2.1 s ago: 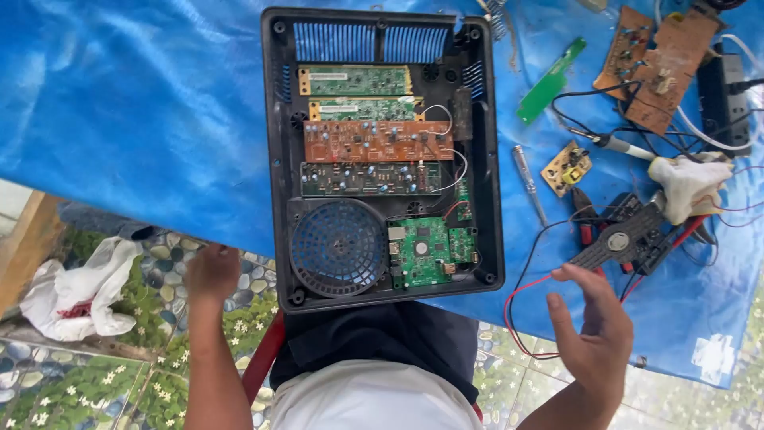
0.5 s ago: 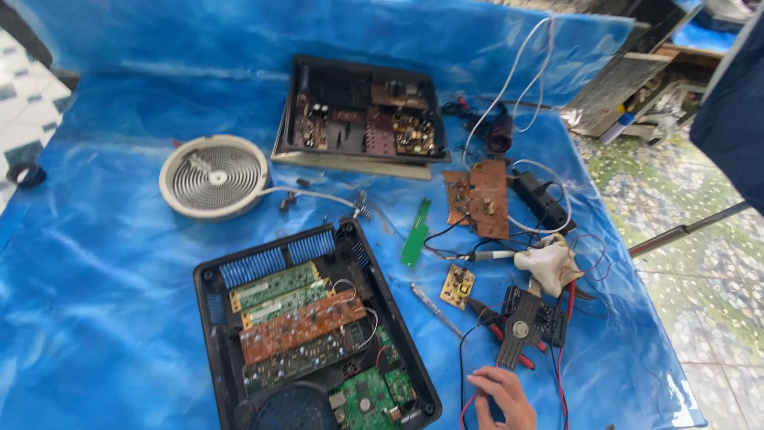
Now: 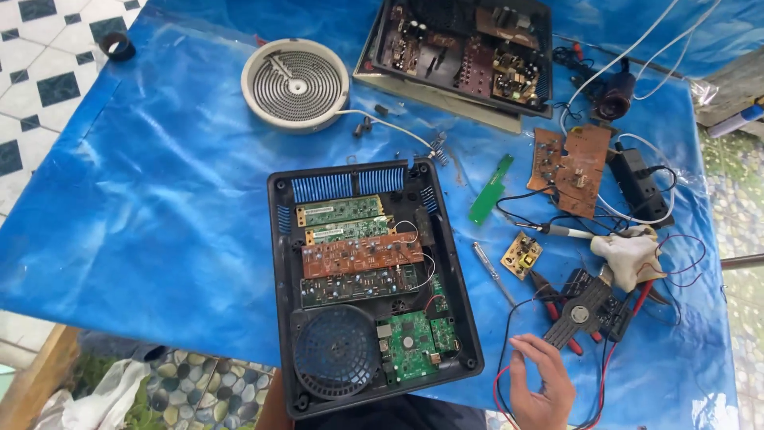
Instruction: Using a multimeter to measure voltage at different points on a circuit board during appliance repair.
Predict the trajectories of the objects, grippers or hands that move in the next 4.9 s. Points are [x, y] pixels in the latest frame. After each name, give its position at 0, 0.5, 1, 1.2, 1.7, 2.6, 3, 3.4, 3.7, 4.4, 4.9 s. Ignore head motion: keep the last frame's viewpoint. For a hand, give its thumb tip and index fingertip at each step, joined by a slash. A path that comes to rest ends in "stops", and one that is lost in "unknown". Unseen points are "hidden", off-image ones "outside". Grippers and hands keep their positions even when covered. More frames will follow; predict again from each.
right hand: [515, 353]/[511, 341] [482, 305]/[478, 286] [366, 246]/[361, 234] [360, 250]/[358, 232] [359, 252]/[357, 229] [358, 255]/[359, 230] [371, 248]/[365, 216] [454, 215]/[457, 186] [487, 217]/[493, 193] [433, 246]/[430, 213] [436, 246]/[431, 207]

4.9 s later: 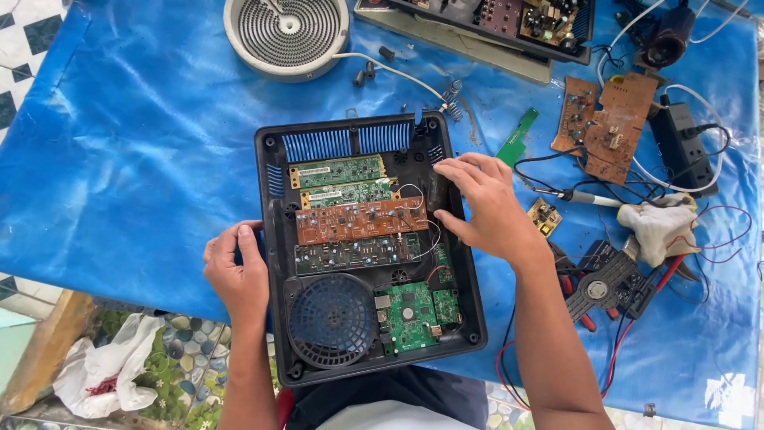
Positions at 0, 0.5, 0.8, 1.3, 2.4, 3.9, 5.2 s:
right hand: [440, 215]/[435, 172] [438, 214]/[430, 173] [437, 212]/[425, 167] [439, 217]/[426, 174] [442, 216]/[425, 174] [446, 235]/[435, 226] [437, 239]/[425, 227]

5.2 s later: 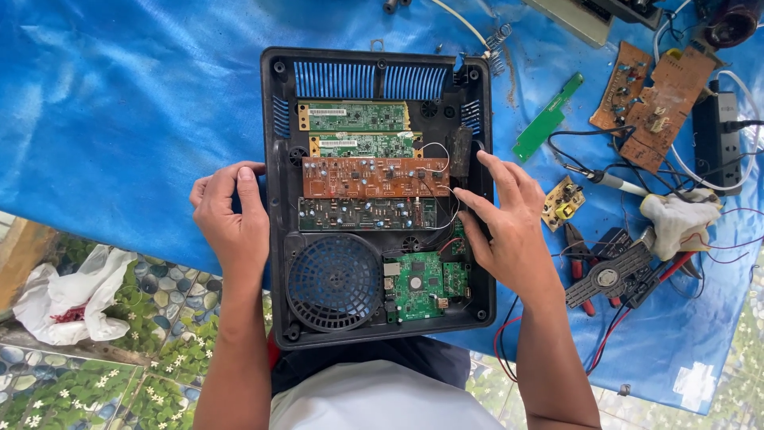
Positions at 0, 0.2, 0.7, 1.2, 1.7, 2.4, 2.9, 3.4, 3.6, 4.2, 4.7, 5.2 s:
black appliance casing with circuit boards: [378, 196] [378, 196] [378, 196] [378, 196] [378, 196] [378, 196] [378, 196] [378, 196] [378, 196] [388, 222] [391, 213] [395, 203]
left hand: [239, 169]/[264, 169] [240, 169]/[264, 170] [240, 169]/[265, 171] [241, 169]/[266, 171] [239, 170]/[263, 173] [240, 172]/[264, 174] [240, 173]/[265, 174] [248, 177]/[264, 174] [252, 180]/[263, 174] [278, 218]/[268, 182] [285, 214]/[271, 164] [281, 190]/[280, 146]
right hand: [464, 209]/[454, 195] [457, 208]/[451, 198] [460, 207]/[457, 194] [460, 204]/[452, 197] [469, 206]/[450, 200] [455, 207]/[449, 196] [479, 220]/[472, 207] [501, 310]/[501, 285] [492, 327]/[504, 290] [472, 356]/[509, 313] [465, 336]/[499, 293] [503, 309]/[538, 264]

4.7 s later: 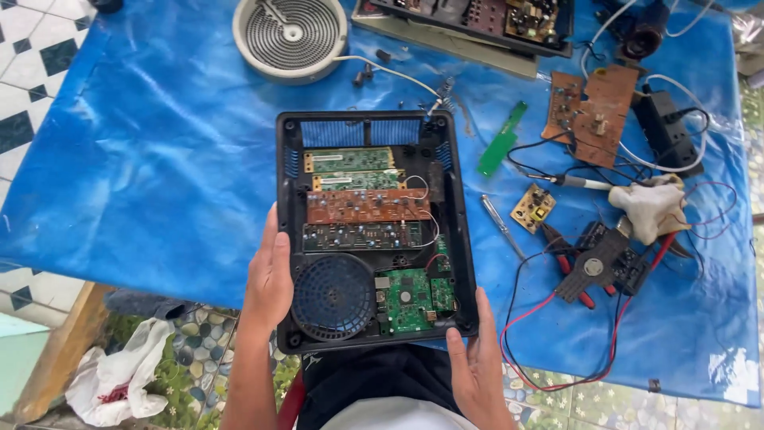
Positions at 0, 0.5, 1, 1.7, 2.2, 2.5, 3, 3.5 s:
left hand: [284, 235]/[274, 203] [281, 218]/[280, 189] [259, 217]/[280, 198] [255, 228]/[280, 206] [254, 234]/[277, 214] [258, 227]/[278, 208] [268, 225]/[280, 210] [266, 224]/[279, 213]
right hand: [456, 329]/[484, 288] [479, 293]/[501, 250] [376, 200]/[379, 163] [372, 193]/[374, 159] [484, 224]/[480, 186] [497, 270]/[500, 237] [466, 261]/[476, 243] [469, 283]/[480, 265]

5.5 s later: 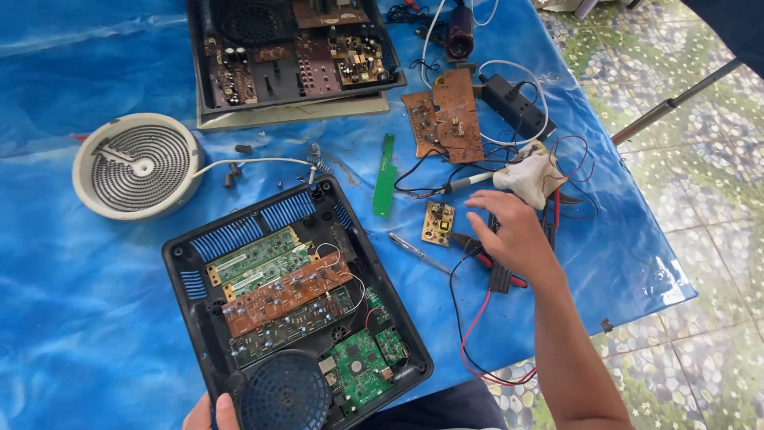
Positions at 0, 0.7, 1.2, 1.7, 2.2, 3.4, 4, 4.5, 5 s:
narrow green circuit board: [384, 176] [384, 176] [382, 160] [384, 152] [181, 310] [137, 342] stops
black cross-shaped plastic piece: [501, 265] [501, 265] [501, 265] [501, 265] [501, 265] [501, 265] [508, 257] [516, 252] [443, 223]
left hand: [222, 391]/[226, 391] [209, 396]/[233, 385] [208, 396]/[234, 389] [199, 408]/[218, 385] [192, 422]/[222, 392] unknown
right hand: [469, 216]/[465, 203] [380, 209]/[391, 192] [385, 190]/[390, 177] [409, 164]/[406, 164] [184, 274]/[184, 269] [530, 272]/[521, 263] [496, 267]/[519, 238] [500, 266]/[525, 230] [446, 247]/[452, 210]

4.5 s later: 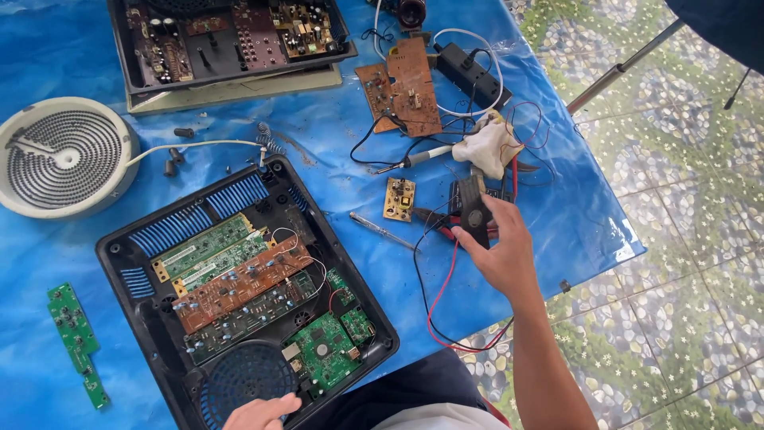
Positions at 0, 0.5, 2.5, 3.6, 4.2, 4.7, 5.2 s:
black cross-shaped plastic piece: [474, 217] [401, 193] [463, 161] stops
red and black multimeter probe leads: [467, 348] [467, 348] [493, 344] [480, 368] [479, 371] [487, 376] [426, 401]
left hand: [285, 417]/[296, 392] [317, 412]/[320, 416] [402, 422]/outside [479, 384]/[462, 343] [450, 383]/[442, 388] [452, 410]/[451, 367] [431, 396]/[419, 388]
right hand: [457, 231]/[481, 195] [403, 217]/[408, 179] [465, 366]/[473, 340] [489, 365]/[482, 355] [619, 250]/[622, 245] unknown

